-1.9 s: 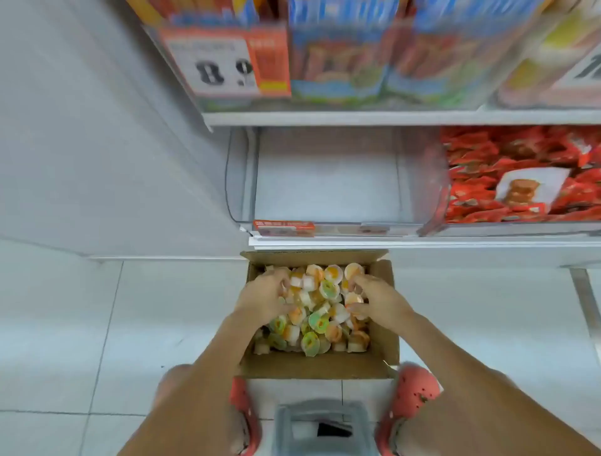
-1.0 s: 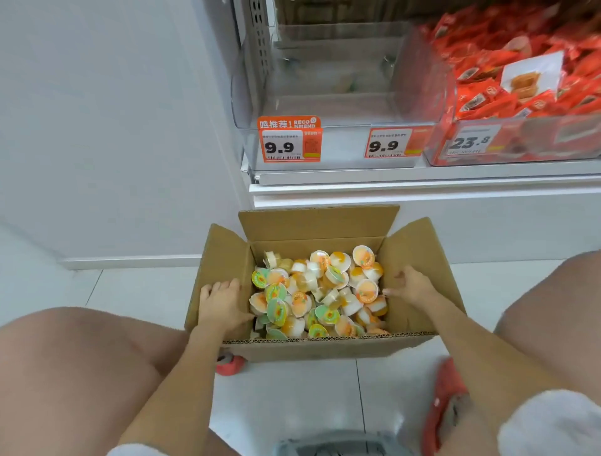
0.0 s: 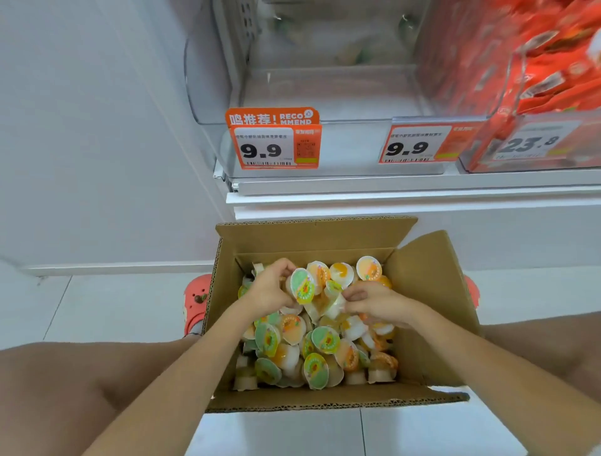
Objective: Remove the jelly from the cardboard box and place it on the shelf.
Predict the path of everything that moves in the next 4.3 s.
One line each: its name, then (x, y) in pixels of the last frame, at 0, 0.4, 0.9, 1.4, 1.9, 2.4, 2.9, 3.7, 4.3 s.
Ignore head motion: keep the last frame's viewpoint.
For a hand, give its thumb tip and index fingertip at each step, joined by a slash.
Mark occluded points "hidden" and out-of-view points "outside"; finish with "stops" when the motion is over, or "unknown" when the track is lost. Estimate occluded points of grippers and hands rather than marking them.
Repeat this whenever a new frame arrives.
green-lidded jelly cup: (300, 285) (309, 167) (318, 147) (317, 159) (295, 46) (253, 57) (255, 65) stops
green-lidded jelly cup: (338, 305) (359, 171) (361, 145) (354, 151) (336, 16) (258, 39) (258, 47) stops
left hand: (298, 310)/(298, 277) (327, 205)/(312, 152) (343, 168)/(336, 99) (364, 180)/(337, 120) (303, 128)/(274, 29) (255, 114)/(262, 120) (252, 116)/(262, 119) (206, 132)/(208, 116) (282, 342)/(270, 321)
right hand: (336, 307)/(338, 297) (356, 190)/(343, 156) (358, 147)/(336, 122) (362, 129)/(332, 127) (302, 35)/outside (242, 69)/(246, 38) (251, 69)/(257, 33) (324, 42)/(335, 37) (327, 310)/(341, 289)

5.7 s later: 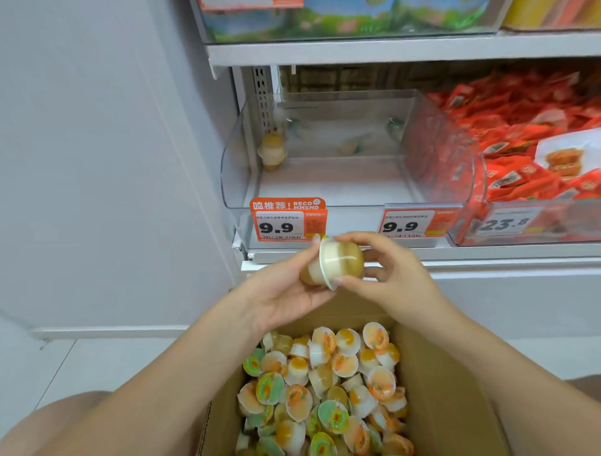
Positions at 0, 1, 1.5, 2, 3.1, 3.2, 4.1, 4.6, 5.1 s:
green-lidded jelly cup: (315, 270) (313, 150) (265, 176) stops
green-lidded jelly cup: (343, 262) (341, 137) (271, 164) stops
green-lidded jelly cup: hidden hidden hidden hidden (274, 387) (274, 387) (294, 297) (307, 249) (304, 243)
green-lidded jelly cup: hidden hidden hidden hidden (331, 414) (329, 416) (338, 285) (333, 234) (332, 229)
left hand: (325, 241)/(341, 250) (279, 216)/(272, 220) (275, 215)/(266, 222) (274, 214)/(266, 221) (256, 397)/(272, 361) (263, 402)/(268, 367) (313, 321)/(291, 280) (352, 270)/(324, 203) (349, 263)/(321, 194)
right hand: (335, 283)/(334, 242) (313, 158)/(330, 129) (262, 180)/(265, 172) (260, 180)/(268, 150) (329, 431)/(326, 394) (325, 435)/(322, 392) (332, 294)/(336, 278) (324, 252)/(339, 223) (308, 257)/(331, 217)

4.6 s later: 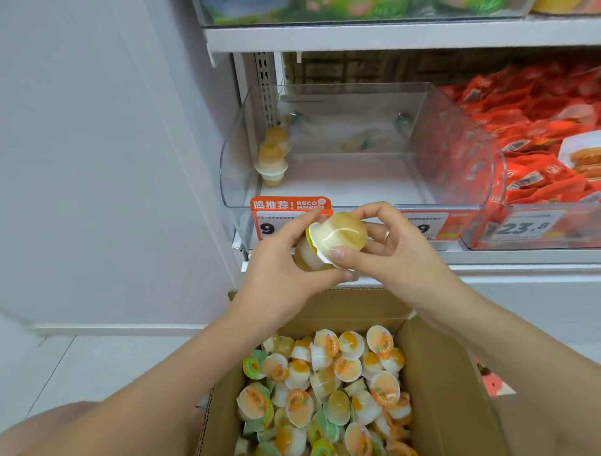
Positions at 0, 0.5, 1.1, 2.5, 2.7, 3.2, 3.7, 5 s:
green-lidded jelly cup: (311, 252) (306, 246) (264, 183) (266, 191) stops
green-lidded jelly cup: (340, 236) (338, 231) (275, 171) (267, 172) stops
green-lidded jelly cup: hidden hidden hidden hidden hidden hidden outside (288, 250)
green-lidded jelly cup: hidden hidden hidden hidden outside outside (347, 442) (325, 230)
left hand: (360, 276)/(330, 203) (357, 268)/(327, 192) (260, 223)/(252, 195) (283, 368)/(287, 352) (296, 419)/(289, 390) (305, 450)/(285, 439) outside/(276, 438) (296, 205)/(334, 222)
right hand: (329, 256)/(346, 225) (313, 262)/(338, 218) (263, 196)/(269, 157) (343, 365)/(347, 359) (352, 440)/(343, 417) outside/(323, 445) (340, 429)/(337, 422) (321, 256)/(329, 207)

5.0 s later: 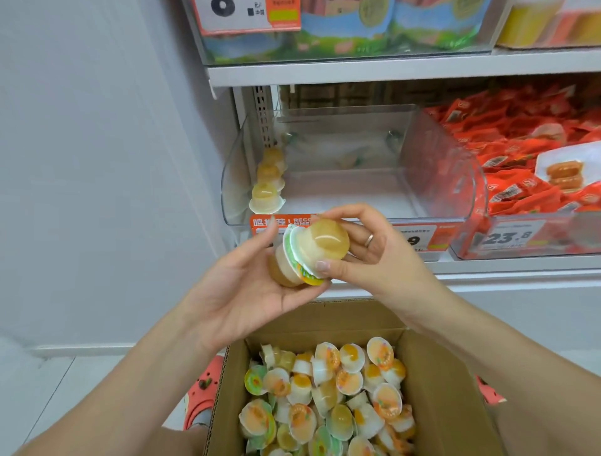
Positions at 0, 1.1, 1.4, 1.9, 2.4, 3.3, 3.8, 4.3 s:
green-lidded jelly cup: (286, 264) (295, 273) (275, 163) (258, 226) (255, 228) (251, 232) stops
green-lidded jelly cup: (321, 244) (331, 269) (304, 151) (265, 214) (261, 214) stops
left hand: (292, 222)/(328, 237) (328, 283)/(333, 262) (283, 267)/(273, 254) (262, 279)/(256, 246) (262, 282)/(257, 247) (251, 408)/(255, 392) (267, 425)/(264, 389) (266, 438)/(258, 403)
right hand: (317, 269)/(323, 223) (305, 305)/(303, 246) (281, 185)/(285, 140) (259, 224)/(249, 220) (262, 218)/(248, 211) (326, 452)/(327, 419) (312, 454)/(327, 425) (332, 437)/(330, 436)

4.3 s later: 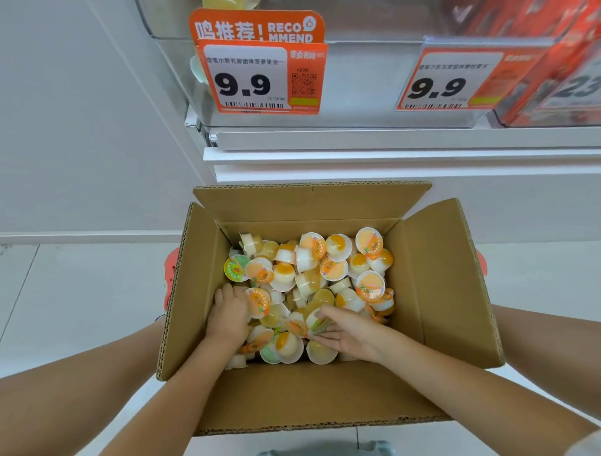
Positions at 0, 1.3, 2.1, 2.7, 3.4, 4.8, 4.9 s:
green-lidded jelly cup: hidden (295, 154) (303, 116) (306, 89) outside outside outside
green-lidded jelly cup: (318, 322) (354, 116) (362, 78) (371, 76) outside outside outside
left hand: (249, 317)/(240, 289) (307, 122)/(325, 153) (335, 33)/(353, 79) (361, 20)/(376, 74) (211, 66)/(187, 39) (260, 303)/(265, 286) (258, 300)/(263, 292)
right hand: (314, 319)/(312, 317) (329, 160)/(365, 84) (337, 141)/(326, 25) (313, 153)/(317, 40) outside (342, 296)/(343, 282) (339, 313)/(335, 294)

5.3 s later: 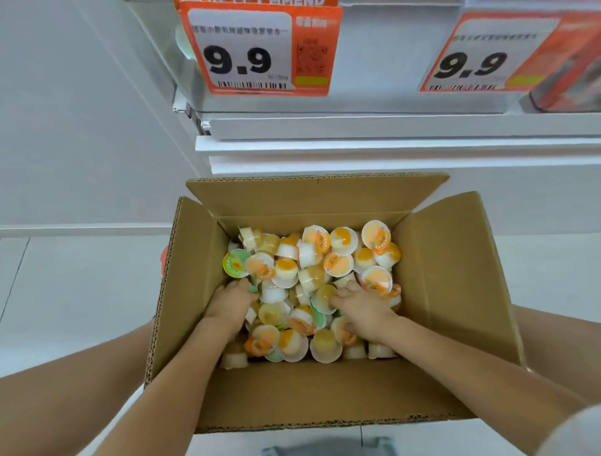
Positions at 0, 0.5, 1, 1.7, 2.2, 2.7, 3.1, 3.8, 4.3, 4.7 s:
green-lidded jelly cup: hidden hidden hidden (235, 297) (234, 297) (241, 237) (288, 112) (334, 22) outside outside
green-lidded jelly cup: (237, 263) (237, 263) (237, 263) (237, 263) (235, 267) (302, 187) (359, 60) outside outside outside
left hand: (239, 316)/(260, 292) (241, 304)/(244, 302) (252, 355)/(241, 342) (231, 291)/(252, 291) (226, 291)/(248, 289) (239, 211)/(257, 221) (308, 7)/(353, 36) outside/(391, 5) (304, 38)/(268, 57) (297, 35)/(265, 48)
right hand: (348, 314)/(333, 300) (308, 322)/(296, 306) (328, 315)/(307, 297) (276, 269)/(267, 251) (246, 265)/(228, 244) (280, 209)/(287, 179) (328, 144)/(320, 17) (347, 52)/outside outside outside

